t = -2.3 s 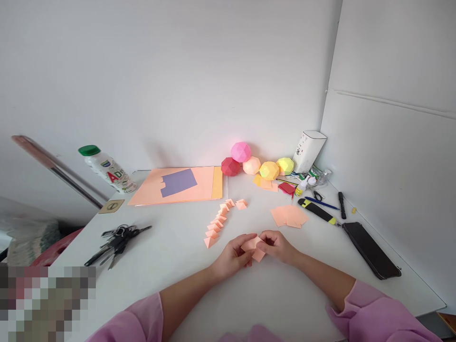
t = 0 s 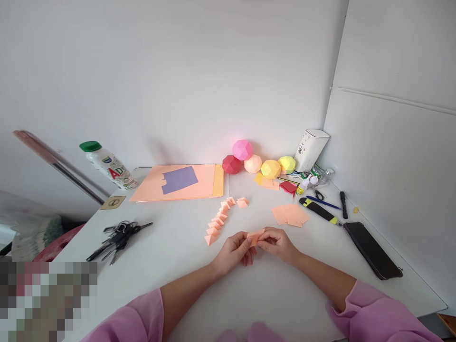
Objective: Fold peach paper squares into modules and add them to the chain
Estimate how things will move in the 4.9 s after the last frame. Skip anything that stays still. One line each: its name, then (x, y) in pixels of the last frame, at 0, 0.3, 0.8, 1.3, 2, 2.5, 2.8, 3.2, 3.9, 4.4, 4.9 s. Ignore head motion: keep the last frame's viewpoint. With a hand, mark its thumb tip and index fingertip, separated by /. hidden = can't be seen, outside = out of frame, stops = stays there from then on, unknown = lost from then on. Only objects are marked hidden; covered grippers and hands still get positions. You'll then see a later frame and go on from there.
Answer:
left hand: (253, 238)/(252, 247) (258, 242)/(251, 249) (257, 241)/(251, 249) (257, 241)/(251, 248) (254, 239)/(252, 246) (254, 239)/(256, 245) (256, 240)/(254, 249) (256, 242)/(254, 251) (256, 246)/(254, 253) (255, 253)/(256, 256) (252, 251)/(252, 256)
right hand: (259, 242)/(259, 245) (259, 242)/(260, 245) (259, 241)/(260, 245) (258, 241)/(260, 246) (258, 240)/(258, 244) (258, 240)/(259, 248) (258, 240)/(260, 247) (258, 241)/(261, 248) (258, 243)/(261, 250) (261, 252)/(260, 251) (262, 244)/(261, 243)

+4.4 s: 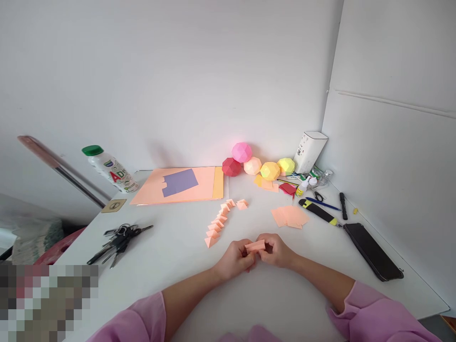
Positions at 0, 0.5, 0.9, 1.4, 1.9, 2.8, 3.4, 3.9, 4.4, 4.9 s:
peach paper square: (255, 246) (252, 242) (256, 245) (258, 238) (254, 234) (257, 245) (257, 248) (256, 252) (255, 246) (256, 247)
left hand: (255, 255)/(256, 258) (252, 253)/(252, 258) (254, 255)/(252, 255) (255, 243)/(247, 242) (249, 240)/(241, 240) (252, 241)/(254, 252) (254, 243)/(248, 247) (254, 245)/(249, 246) (253, 249)/(259, 235) (258, 246)/(258, 257)
right hand: (261, 254)/(260, 253) (261, 246)/(261, 244) (258, 250)/(258, 253) (260, 246)/(258, 250) (265, 239)/(265, 237) (259, 240)/(255, 242) (259, 241)/(259, 243) (258, 245)/(264, 250) (259, 244)/(262, 248) (259, 243)/(262, 244)

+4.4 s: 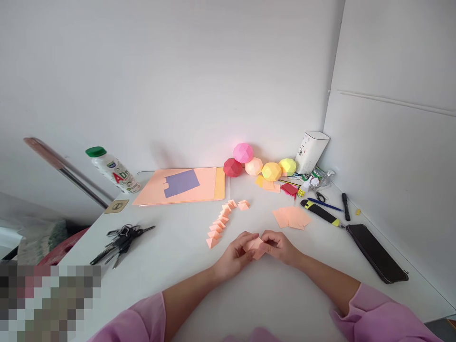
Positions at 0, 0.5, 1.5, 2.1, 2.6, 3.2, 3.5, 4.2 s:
left hand: (255, 250)/(261, 236) (259, 247)/(260, 258) (260, 249)/(249, 263) (259, 251)/(259, 245) (258, 247)/(255, 243) (256, 245)/(253, 251) (256, 243)/(252, 250) (252, 241)/(249, 248)

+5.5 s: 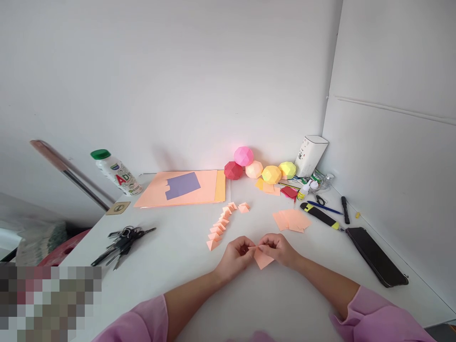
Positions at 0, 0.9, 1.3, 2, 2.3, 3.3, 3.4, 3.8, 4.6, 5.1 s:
peach paper square: (262, 256) (257, 252) (261, 249) (256, 251) (256, 251) (258, 248) (258, 248) (258, 249) (256, 254) (255, 255)
left hand: (255, 248)/(253, 250) (249, 243)/(245, 249) (245, 235)/(242, 242) (250, 244)/(245, 243) (250, 245)/(254, 246) (255, 247)/(260, 253) (255, 247)/(259, 255) (255, 249)/(260, 249) (255, 248)/(260, 253) (257, 250)/(264, 251)
right hand: (260, 247)/(261, 251) (265, 240)/(266, 242) (263, 241)/(266, 244) (261, 247)/(260, 242) (260, 251)/(256, 241) (262, 245)/(266, 244) (263, 245)/(264, 240) (262, 247)/(259, 245) (263, 251)/(259, 245) (262, 248)/(260, 248)

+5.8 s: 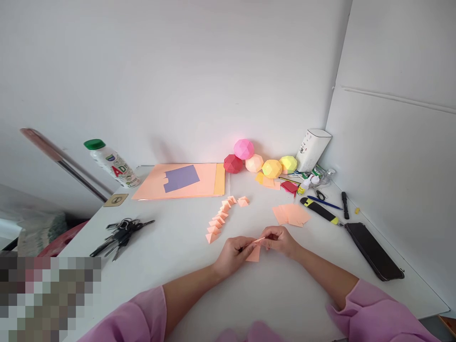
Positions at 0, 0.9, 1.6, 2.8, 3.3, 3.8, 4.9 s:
left hand: (256, 244)/(261, 250) (255, 243)/(259, 251) (254, 241)/(254, 246) (254, 241)/(252, 248) (256, 242)/(252, 247) (245, 239)/(242, 243) (248, 244)/(243, 249)

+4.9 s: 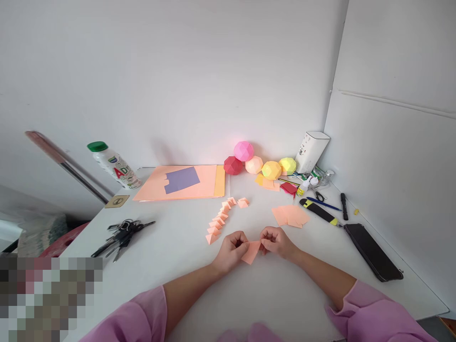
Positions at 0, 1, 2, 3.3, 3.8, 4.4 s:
peach paper square: (252, 251) (254, 248) (254, 242) (255, 245) (257, 246) (258, 238)
left hand: (248, 245)/(243, 249) (249, 240)/(246, 245) (249, 234)/(247, 242) (255, 243)/(253, 241) (254, 241)/(248, 246) (255, 244)/(249, 248)

